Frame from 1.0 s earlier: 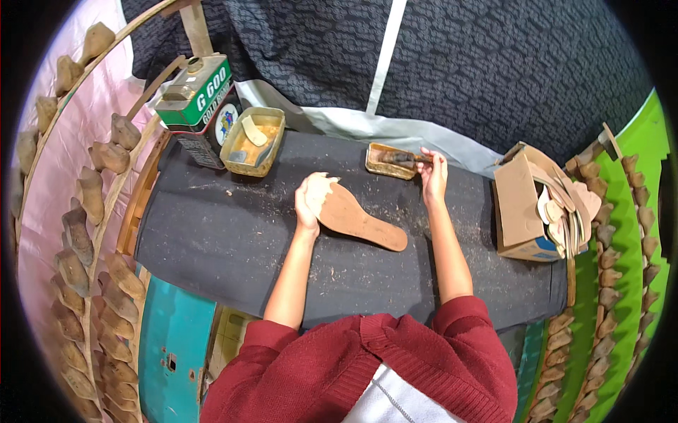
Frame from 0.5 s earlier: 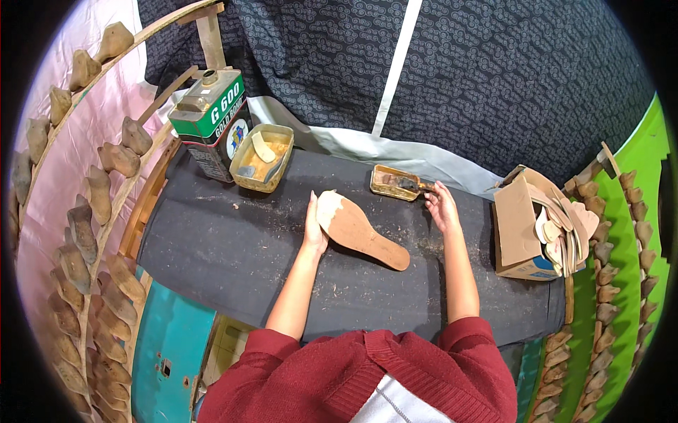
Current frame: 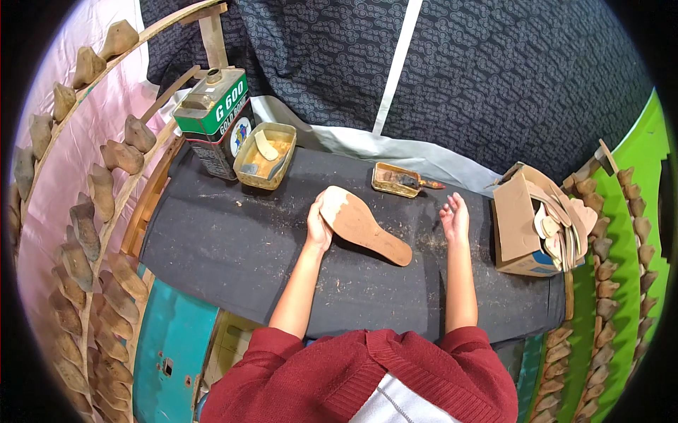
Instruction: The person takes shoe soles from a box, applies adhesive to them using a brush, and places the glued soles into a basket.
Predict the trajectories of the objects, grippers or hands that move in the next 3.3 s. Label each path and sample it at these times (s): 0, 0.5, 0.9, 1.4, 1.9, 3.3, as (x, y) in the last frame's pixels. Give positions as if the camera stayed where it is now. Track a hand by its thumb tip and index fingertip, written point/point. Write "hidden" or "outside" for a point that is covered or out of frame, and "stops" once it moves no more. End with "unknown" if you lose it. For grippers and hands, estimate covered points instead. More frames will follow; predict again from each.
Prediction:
brown shoe sole with cream toe: (363, 227) (364, 231) (357, 267) (370, 362) (337, 417) outside
left hand: (318, 197)/(332, 189) (318, 194)/(333, 191) (297, 232)/(317, 223) (305, 339)/(326, 327) (266, 412)/(279, 397) outside
right hand: (456, 195)/(455, 192) (454, 230)/(442, 226) (459, 264)/(434, 266) (410, 327)/(378, 350) (346, 379)/(327, 403) (257, 421)/outside

